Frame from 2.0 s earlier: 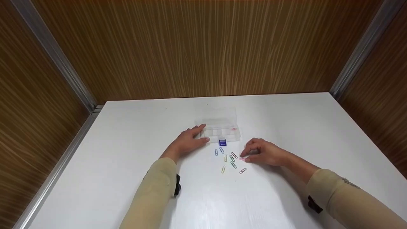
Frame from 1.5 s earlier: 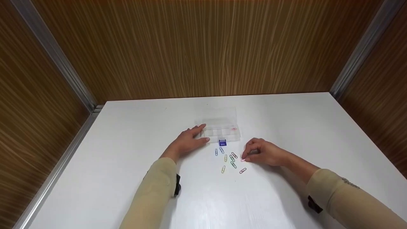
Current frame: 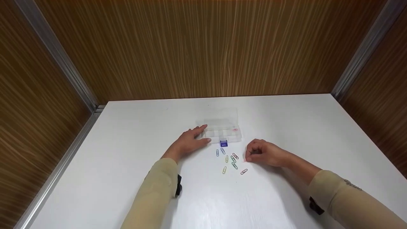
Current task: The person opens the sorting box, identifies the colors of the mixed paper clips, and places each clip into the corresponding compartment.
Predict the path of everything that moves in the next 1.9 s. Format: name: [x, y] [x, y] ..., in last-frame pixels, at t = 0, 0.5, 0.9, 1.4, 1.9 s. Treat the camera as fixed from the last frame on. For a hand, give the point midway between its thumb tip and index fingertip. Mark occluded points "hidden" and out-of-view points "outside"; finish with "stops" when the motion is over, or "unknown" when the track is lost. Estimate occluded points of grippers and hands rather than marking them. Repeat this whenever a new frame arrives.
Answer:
pink paper clip: [245, 161] [246, 161] [246, 160] [246, 160] [246, 149]
right hand: [250, 158] [250, 157] [250, 158] [249, 157] [249, 145]

